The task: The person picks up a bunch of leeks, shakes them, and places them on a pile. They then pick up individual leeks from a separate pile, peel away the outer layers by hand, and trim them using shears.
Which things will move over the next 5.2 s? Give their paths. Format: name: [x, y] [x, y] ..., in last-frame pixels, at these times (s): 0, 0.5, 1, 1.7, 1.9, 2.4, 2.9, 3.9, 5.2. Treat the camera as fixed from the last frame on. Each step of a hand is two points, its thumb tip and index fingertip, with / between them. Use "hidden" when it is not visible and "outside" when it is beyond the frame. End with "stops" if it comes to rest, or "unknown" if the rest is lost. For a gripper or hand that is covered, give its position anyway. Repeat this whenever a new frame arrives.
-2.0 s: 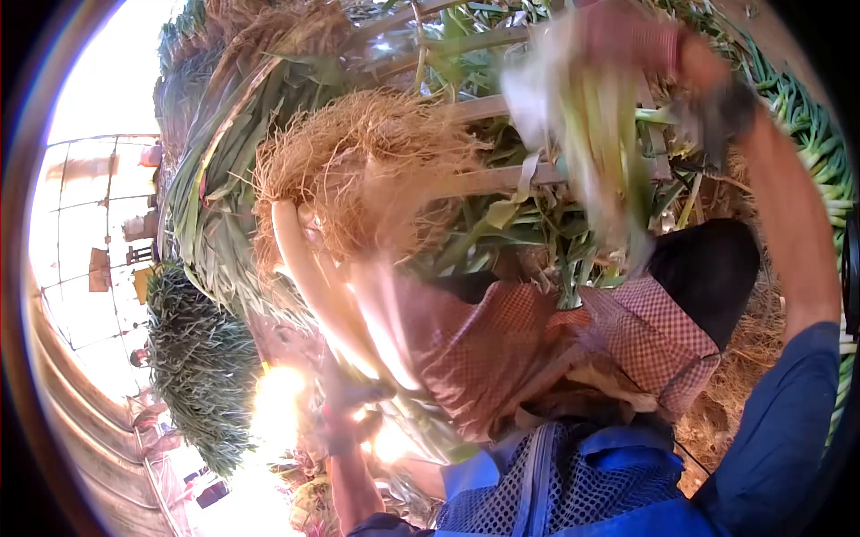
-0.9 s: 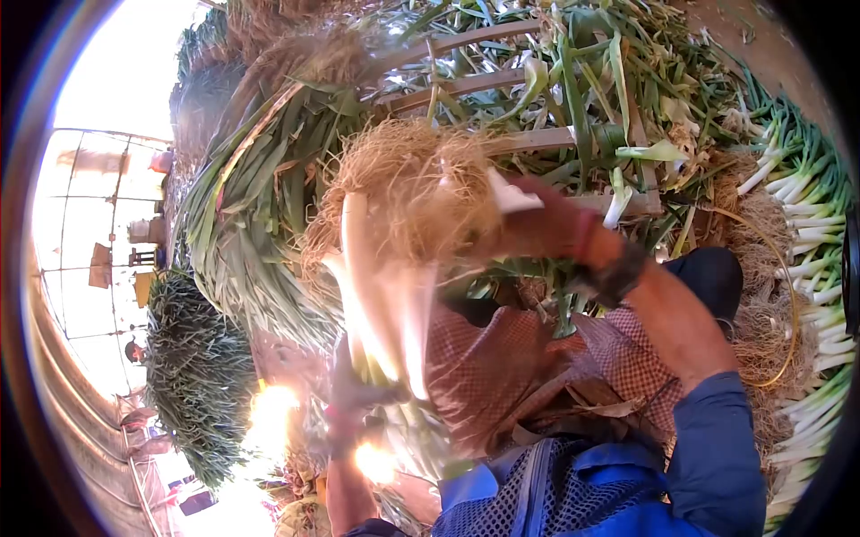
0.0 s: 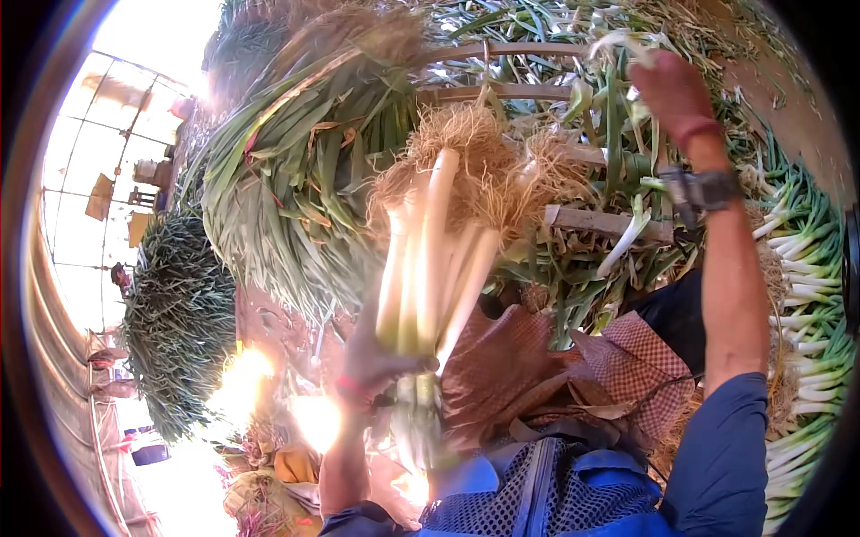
bunch of peeled white leeks: [419, 315] [489, 298] [499, 293] [532, 302] [536, 305] [528, 285] hidden hidden [823, 398]
left hand: [436, 359]/[392, 278] [482, 355]/[438, 258] [572, 382]/[568, 319] [557, 356]/[584, 338] [567, 336]/[586, 318] [647, 293]/[645, 258] unknown
right hand: [626, 59]/[631, 72] [635, 126]/[635, 59] [570, 267]/[607, 251] [584, 341]/[581, 269] [592, 368]/[606, 333] [579, 335]/[573, 294] unknown

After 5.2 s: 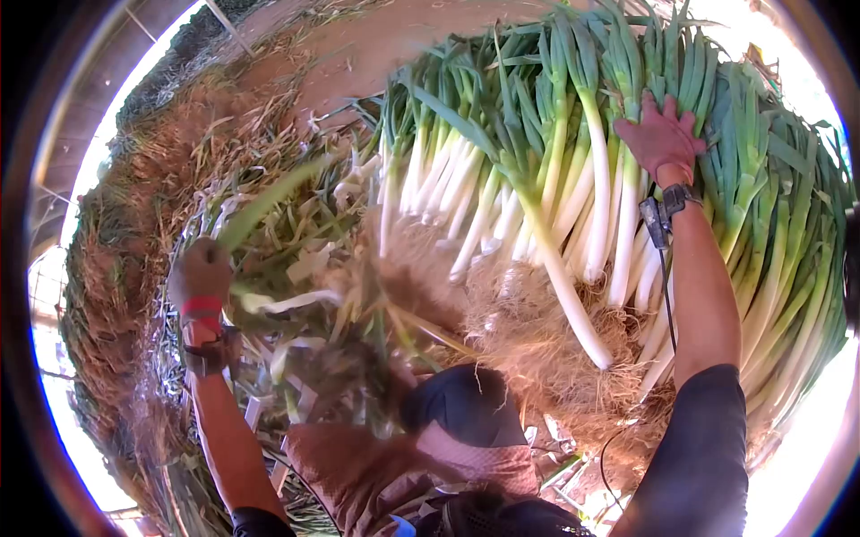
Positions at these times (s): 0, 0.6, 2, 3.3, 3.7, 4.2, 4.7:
dark peeling gun with metal nozzle and hose: hidden hidden hidden [230, 413] outside [266, 507] [246, 482]
left hand: [225, 243]/[222, 241] [551, 273]/[534, 271] [312, 436]/[302, 417] [317, 487]/[318, 473] [225, 518]/[233, 497] [330, 535]/[331, 525] outside
right hand: [624, 121]/[652, 89] [627, 123]/[654, 90] [603, 165]/[609, 136] [225, 399]/[232, 394] outside [295, 535]/[291, 523] [265, 501]/[261, 488]

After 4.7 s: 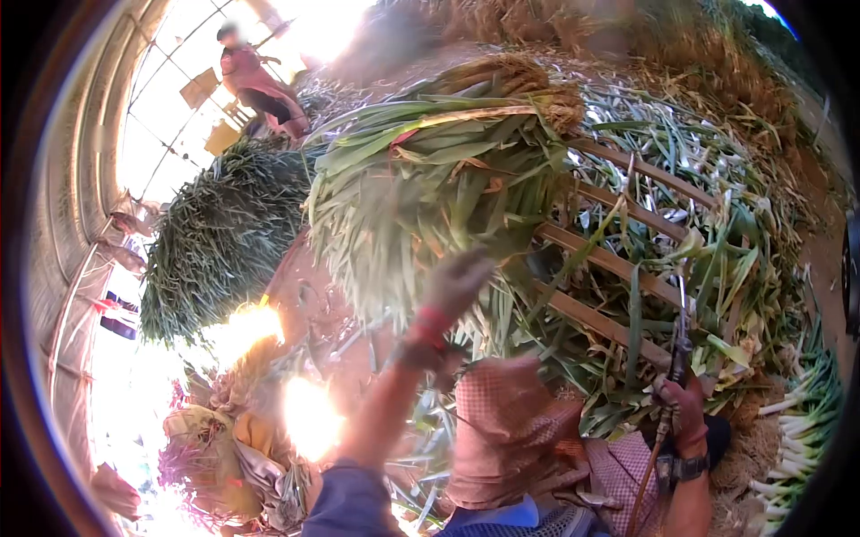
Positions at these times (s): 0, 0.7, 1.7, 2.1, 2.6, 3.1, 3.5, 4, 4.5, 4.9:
dark peeling gun with metal nozzle and hose: [680, 349] [666, 341] [666, 336] [663, 349] [664, 351] [655, 346] [655, 350] [657, 406] [642, 408] [647, 392]
bunch of unpeeled leeks: [423, 128] [434, 128] [433, 162] [514, 208] [529, 234] [538, 234] [538, 234] [538, 234] [538, 234] [556, 207]
left hand: [484, 262]/[482, 240] [417, 125]/[415, 126] [473, 183]/[464, 188] [582, 299]/[580, 293] [530, 358]/[539, 355] [508, 373]/[519, 363] [400, 388]/[401, 389] [522, 261]/[505, 235] [531, 202]/[488, 181] [560, 172]/[541, 167]
right hand: [663, 380]/[662, 361] [656, 359]/[659, 346] [659, 353]/[660, 336] [662, 374]/[664, 360] [663, 374]/[664, 362] [656, 377]/[659, 373] [653, 390]/[662, 385] [645, 441]/[656, 438] [634, 438]/[649, 418] [640, 416]/[648, 393]

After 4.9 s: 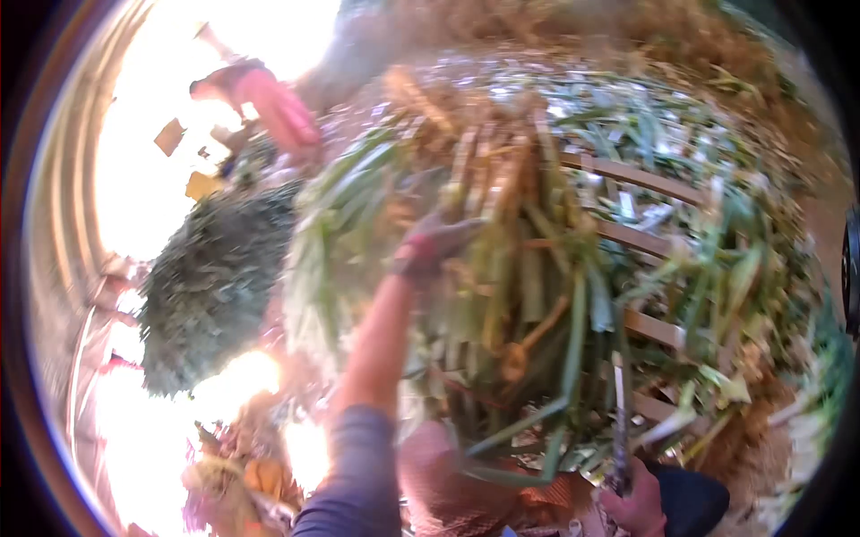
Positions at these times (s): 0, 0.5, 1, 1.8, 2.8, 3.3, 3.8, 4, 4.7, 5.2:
dark peeling gun with metal nozzle and hose: [621, 450] [627, 418] [643, 413] [645, 423] [569, 483] stops
bunch of unpeeled leeks: [497, 248] [507, 242] [530, 241] [586, 274] [538, 288] stops
long-bladed knife: hidden hidden hidden hidden [705, 479] [705, 479] [706, 454] [687, 456] [739, 515] [532, 499]
left hand: [483, 217]/[467, 207] [500, 226]/[465, 196] [524, 232]/[500, 197] [578, 251]/[564, 198] [503, 395]/[496, 384] [479, 394]/[483, 389] [490, 395]/[491, 393] [493, 399]/[494, 393] [487, 387]/[495, 374] [464, 368]/[478, 354]
right hand: [596, 495]/[614, 463] [607, 469]/[620, 438] [618, 472]/[632, 430] [630, 464]/[637, 434] outside [681, 508]/[682, 504] [692, 476]/[693, 482] [672, 473]/[676, 478] outside outside

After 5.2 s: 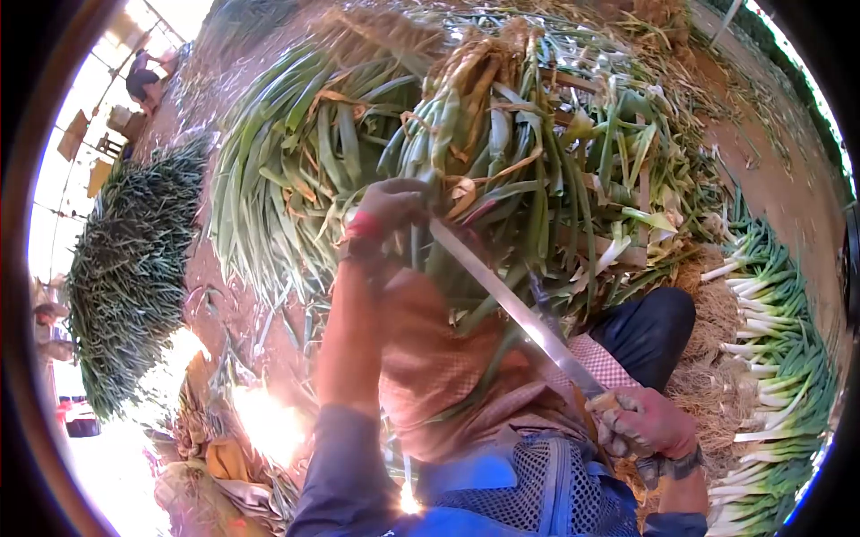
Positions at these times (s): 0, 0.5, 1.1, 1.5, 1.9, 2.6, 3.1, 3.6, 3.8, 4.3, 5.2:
dark peeling gun with metal nozzle and hose: [544, 302] [544, 302] [544, 302] [544, 302] [554, 314] [589, 270] [633, 198] [622, 190] [616, 200] [590, 178] [606, 201]
long-bladed knife: [517, 309] [484, 291] [702, 336] [676, 264] stops
single long leek: hidden hidden hidden hidden hidden hidden [554, 118] [551, 128] [548, 158] [546, 165] [552, 169]
left hand: [414, 194]/[425, 182] [414, 198]/[415, 192] [374, 174]/[370, 161] [517, 289]/[515, 283] [542, 309]/[533, 313] [608, 238]/[601, 217] [587, 164]/[570, 148] [571, 153]/[555, 149] [565, 190]/[551, 176] [562, 199]/[549, 177] [571, 197]/[558, 171]
right hand: [612, 410]/[594, 405] [547, 361]/[541, 372] [707, 375]/[711, 368] [626, 323]/[644, 294] [565, 345]/[573, 339] [606, 329]/[638, 269] [655, 229]/[659, 190] [637, 218]/[641, 180] [635, 227]/[634, 189] [611, 202]/[605, 169] [627, 226]/[619, 191]

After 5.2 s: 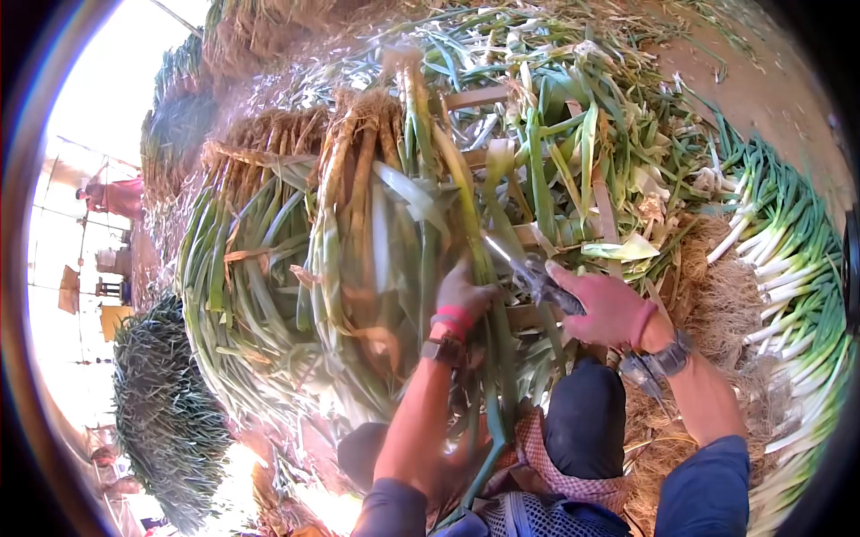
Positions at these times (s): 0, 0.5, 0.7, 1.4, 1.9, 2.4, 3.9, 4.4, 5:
dark peeling gun with metal nozzle and hose: [540, 282] [539, 296] [519, 245] [508, 227] [530, 229] [575, 225] [595, 281] [581, 274] [640, 329]
single long leek: [476, 242] [475, 243] [475, 238] [501, 256] [526, 280] [573, 300] [555, 256] stops
pair of unpeeled leeks: [423, 154] [423, 154] [423, 154] [423, 154] [423, 154] [423, 154] [436, 148] [454, 221] [466, 278]
left hand: [498, 287]/[479, 249] [494, 287]/[482, 252] [493, 286]/[480, 250] [516, 335]/[494, 290] [546, 367]/[526, 332] [567, 395]/[557, 357] [462, 151]/[439, 144] [461, 244]/[454, 229] [467, 314]/[458, 297]
right hand: [570, 317]/[556, 260] [573, 330]/[556, 274] [548, 281]/[536, 230] [534, 260]/[526, 209] [554, 260]/[549, 209] [583, 261]/[593, 213] [605, 315]/[607, 259] [598, 321]/[601, 258] [628, 385]/[654, 315]

